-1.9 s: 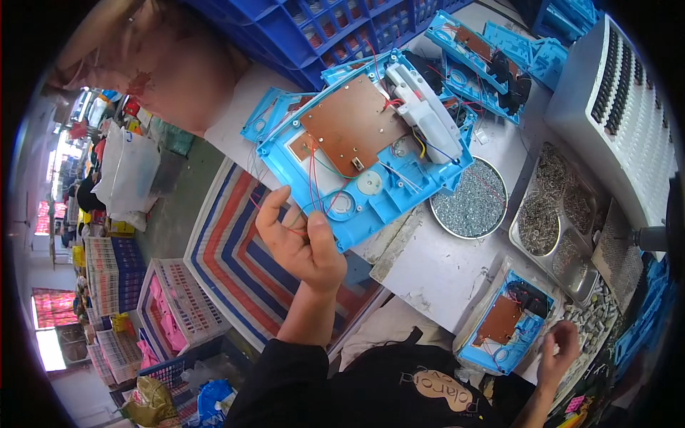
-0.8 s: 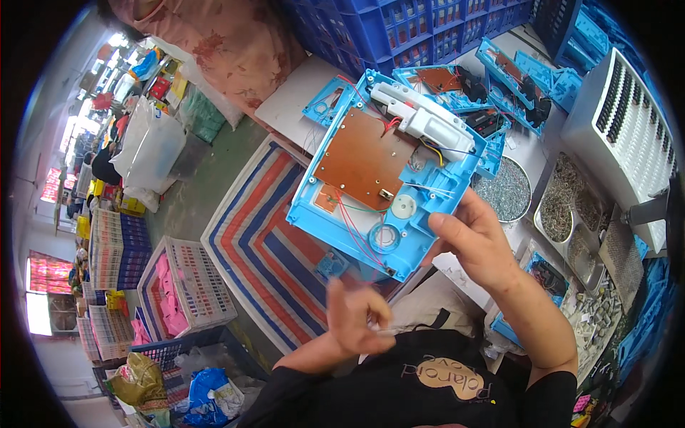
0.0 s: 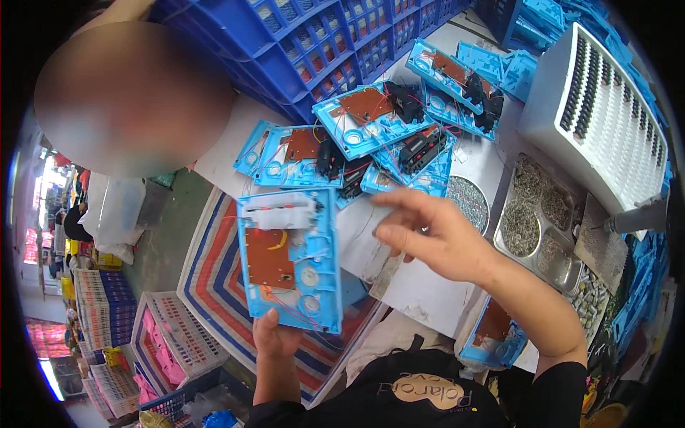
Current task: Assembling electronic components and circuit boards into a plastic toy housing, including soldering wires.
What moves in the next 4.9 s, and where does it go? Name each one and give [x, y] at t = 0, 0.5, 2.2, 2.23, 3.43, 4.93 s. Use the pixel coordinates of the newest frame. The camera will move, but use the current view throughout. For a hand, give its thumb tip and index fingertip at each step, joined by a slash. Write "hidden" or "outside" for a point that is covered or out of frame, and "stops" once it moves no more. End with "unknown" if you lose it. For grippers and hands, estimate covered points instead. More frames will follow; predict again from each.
blue toy housing with circuit board and white compartment: [290, 257] [289, 211] [299, 206] [298, 206] [284, 194] [241, 236]
blue toy housing with circuit board and black compartment: [448, 75] [448, 75] [448, 75] [448, 75] [421, 80] [392, 80]
left hand: [271, 312]/[275, 269] [267, 267]/[274, 232] [280, 257]/[289, 225] [279, 257]/[287, 226] [262, 251]/[268, 218] [235, 284]/[248, 254]
right hand: [381, 237]/[374, 201] [359, 192]/[363, 163] [368, 212]/[367, 167] [367, 211]/[367, 165] [467, 118]/[464, 112] [261, 296]/[259, 242]

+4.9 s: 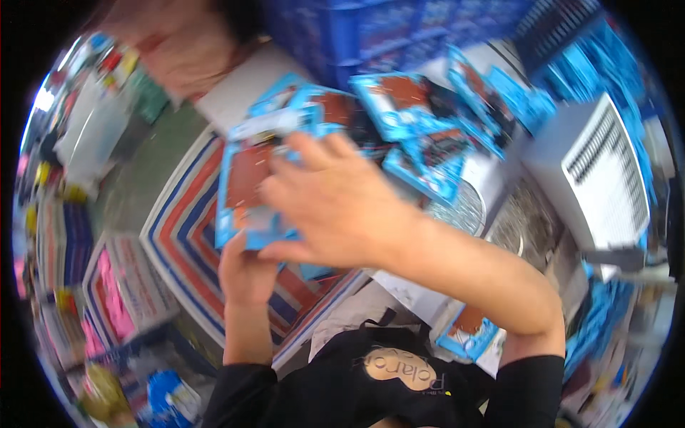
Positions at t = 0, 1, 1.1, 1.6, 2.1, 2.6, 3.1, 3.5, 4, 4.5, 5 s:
blue toy housing with circuit board and white compartment: [257, 182] [314, 148] [318, 145] [365, 115] [365, 103] [365, 103] [365, 103] [365, 103] [365, 103] [365, 103] hidden
blue toy housing with circuit board and black compartment: [476, 91] [475, 87] [476, 88] [482, 106] [452, 122] [298, 100] [261, 106] [256, 120] [296, 116] [314, 121] [246, 82]
blue toy housing with circuit board and black compartment: [482, 128] [482, 128] [482, 128] [482, 128] [482, 128] [482, 128] [482, 128] [482, 128] [460, 125] [451, 113] [392, 81]
left hand: [236, 233]/[254, 203] [273, 188]/[281, 164] [277, 186]/[284, 159] [325, 134]/[335, 121] [319, 163]/[315, 155] [280, 133]/[301, 108] [239, 143]/[264, 115] [225, 165]/[241, 134] [255, 150]/[278, 134] [277, 147]/[297, 124] [204, 146]/[254, 112]
right hand: [277, 251]/[289, 192] [490, 130]/[494, 113] [491, 131]/[495, 116] [511, 155]/[518, 146] [502, 172]/[506, 155] [385, 108]/[356, 53] [329, 114]/[301, 62] [377, 145]/[353, 88] [496, 141]/[509, 136] [519, 134]/[537, 120] [511, 65]/[525, 52]

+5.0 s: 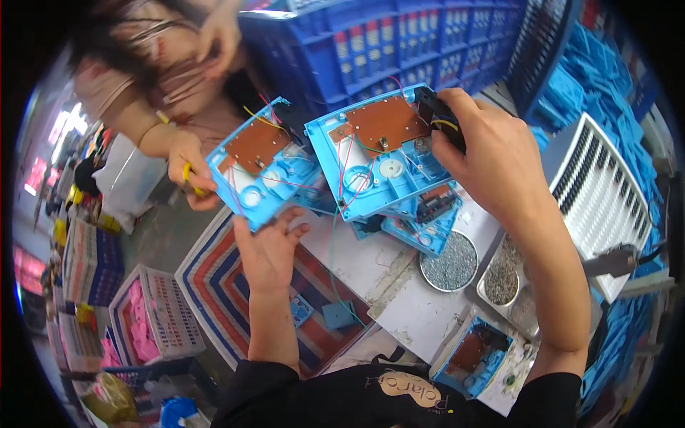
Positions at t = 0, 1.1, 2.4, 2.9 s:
blue toy housing with circuit board and black compartment: [262, 166] [370, 183] stops
blue toy housing with circuit board and black compartment: [382, 150] [272, 113] outside outside
left hand: [234, 216]/[268, 192] [275, 171]/[252, 117] [325, 51]/outside [338, 3]/outside
right hand: [442, 129]/[456, 112] [269, 89]/[290, 65] outside outside

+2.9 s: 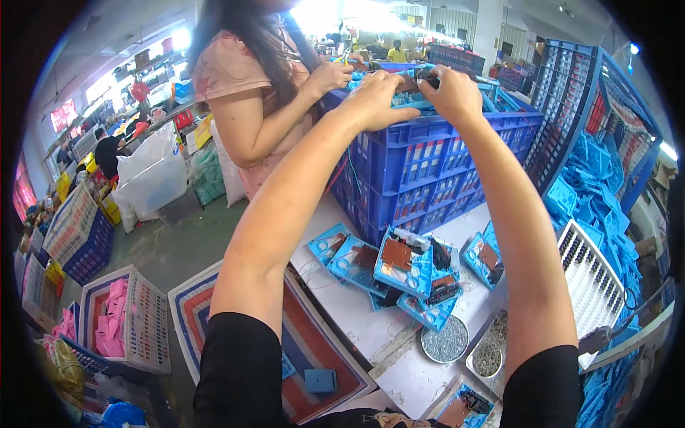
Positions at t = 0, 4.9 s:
left hand: [415, 116]/[402, 86] [320, 286]/[328, 269]
right hand: [419, 84]/[435, 79] [521, 179]/[513, 182]

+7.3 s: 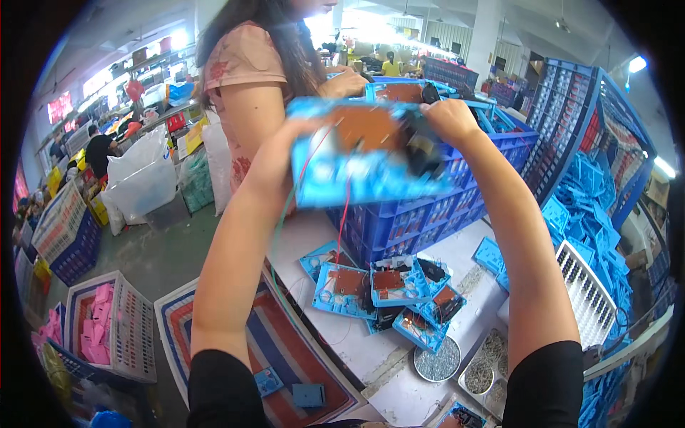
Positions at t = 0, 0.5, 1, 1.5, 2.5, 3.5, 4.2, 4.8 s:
blue toy housing with circuit board and black compartment: [369, 152] [438, 87] [421, 99] [367, 300] [354, 288] [350, 282] [354, 284] [357, 285]
blue toy housing with circuit board and black compartment: [402, 94] [420, 108] [412, 105] [405, 103] hidden hidden hidden hidden
left hand: [315, 125]/[332, 120] [400, 72]/[416, 75] [382, 84]/[395, 79] [314, 311]/[335, 282] [325, 308]/[334, 281] [326, 299]/[333, 275] [328, 306]/[337, 280] unknown
right hand: [433, 118]/[431, 117] [432, 120]/[436, 117] [428, 116]/[418, 107] [434, 118]/[432, 116] [408, 315]/[393, 294] [392, 305]/[386, 280] unknown

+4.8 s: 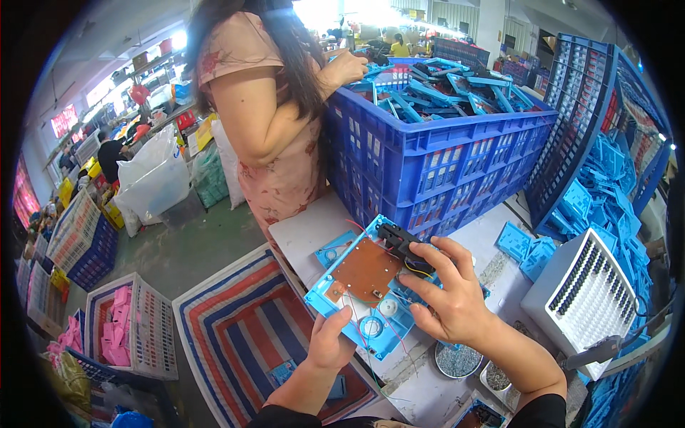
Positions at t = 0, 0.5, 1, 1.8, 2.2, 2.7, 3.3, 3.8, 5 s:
blue toy housing with circuit board and black compartment: [372, 286] [377, 286] [379, 286] [398, 290] [413, 297] [411, 299] [327, 263] [319, 265] [295, 242]
right hand: [412, 307]/[410, 279] [415, 308]/[413, 280] [419, 308]/[414, 282] [468, 310]/[462, 285] [471, 322]/[466, 302] [460, 326]/[458, 303] [355, 266]/[356, 246] [342, 267]/[342, 248] [506, 315]/[505, 301]

